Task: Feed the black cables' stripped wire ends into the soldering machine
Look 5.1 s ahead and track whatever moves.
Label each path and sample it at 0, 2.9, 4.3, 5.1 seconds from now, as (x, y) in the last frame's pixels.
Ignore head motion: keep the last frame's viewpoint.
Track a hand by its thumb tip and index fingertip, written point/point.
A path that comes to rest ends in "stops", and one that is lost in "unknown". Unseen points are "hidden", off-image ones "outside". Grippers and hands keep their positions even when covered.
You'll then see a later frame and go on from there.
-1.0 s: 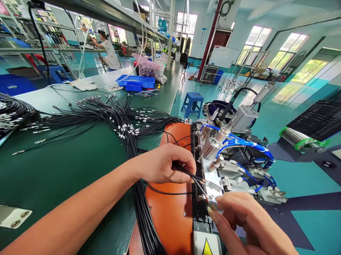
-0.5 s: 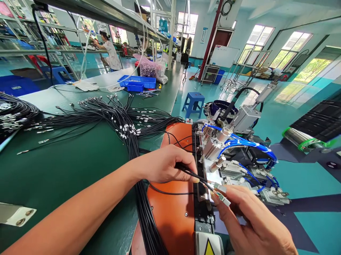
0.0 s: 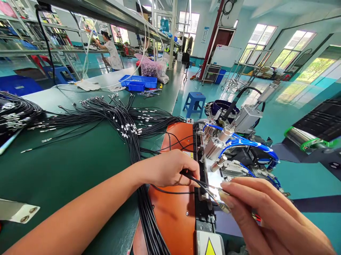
black cable with stripped wire ends: hidden (187, 202) (174, 198) (173, 198)
left hand: (195, 187)/(197, 187) (181, 198)/(181, 202) (214, 227)/(215, 229) (212, 226)/(212, 230)
right hand: (228, 198)/(222, 190) outside (230, 240)/(223, 225) (224, 234)/(221, 233)

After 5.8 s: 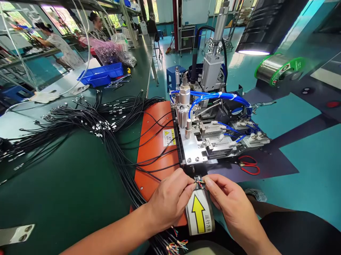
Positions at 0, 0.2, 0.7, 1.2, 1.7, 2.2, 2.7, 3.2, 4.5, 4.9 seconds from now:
left hand: (192, 187)/(195, 190) (193, 186)/(195, 190) (192, 187)/(197, 183) (188, 184)/(195, 181) (187, 184)/(194, 182) stops
right hand: (206, 181)/(199, 179) (204, 181)/(198, 181) (204, 178)/(199, 178) (204, 175)/(202, 179) (203, 174)/(202, 178) (203, 175)/(202, 178) (203, 175)/(203, 179) (203, 175)/(202, 181) (203, 178)/(204, 184) (204, 176)/(204, 180)

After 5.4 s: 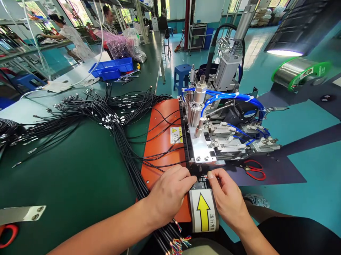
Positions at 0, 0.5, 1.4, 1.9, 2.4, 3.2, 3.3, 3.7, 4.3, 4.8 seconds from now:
black cable with stripped wire ends: hidden hidden hidden (158, 198) (153, 188) (162, 171) (162, 171) (162, 172) stops
left hand: (192, 184)/(199, 181) (190, 181)/(191, 183) (153, 168)/(161, 167) (155, 203)/(152, 203) (190, 194)/(198, 193) (199, 185)/(202, 185) (198, 184)/(201, 185) (198, 181)/(199, 185) (198, 180)/(199, 185) (200, 186)/(202, 190)
right hand: (209, 173)/(208, 182) (208, 171)/(206, 181) (209, 213)/(210, 222) unknown

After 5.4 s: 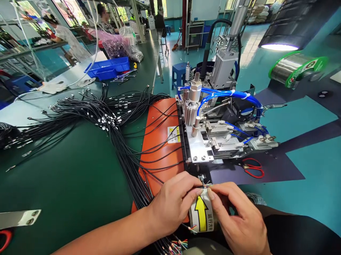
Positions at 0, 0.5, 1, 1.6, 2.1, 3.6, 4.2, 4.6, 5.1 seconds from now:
left hand: (200, 190)/(204, 191) (202, 198)/(206, 197) (200, 191)/(202, 193) (200, 191)/(202, 193) (199, 190)/(201, 193) (199, 192)/(201, 194) (199, 199)/(199, 203) (199, 204)/(195, 206) (199, 199)/(202, 204)
right hand: (214, 195)/(210, 191) (211, 188)/(211, 196) (219, 188)/(213, 186) (214, 192)/(209, 190) (216, 194)/(211, 189) (218, 194)/(212, 189) (213, 196)/(209, 199) (210, 197)/(214, 207) (215, 192)/(215, 201)

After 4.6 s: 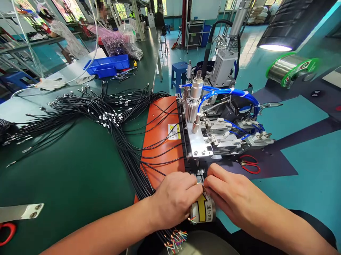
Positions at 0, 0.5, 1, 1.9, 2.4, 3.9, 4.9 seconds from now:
left hand: (199, 195)/(195, 198) (199, 191)/(202, 195) (199, 186)/(201, 192) (201, 187)/(202, 188) (201, 190)/(201, 191) (202, 189)/(201, 190) (200, 183)/(199, 188)
right hand: (210, 189)/(213, 198) (214, 183)/(214, 192) (216, 189)/(210, 195) (220, 191)/(216, 189) (214, 192)/(209, 191) (213, 186)/(211, 188) (211, 180)/(209, 177)

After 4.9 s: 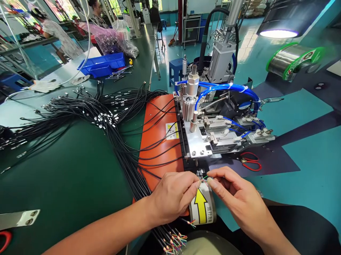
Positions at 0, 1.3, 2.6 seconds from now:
left hand: (199, 185)/(198, 190) (199, 188)/(199, 193) (199, 186)/(202, 183)
right hand: (211, 181)/(208, 177) (209, 179)/(207, 184) (210, 177)/(208, 185)

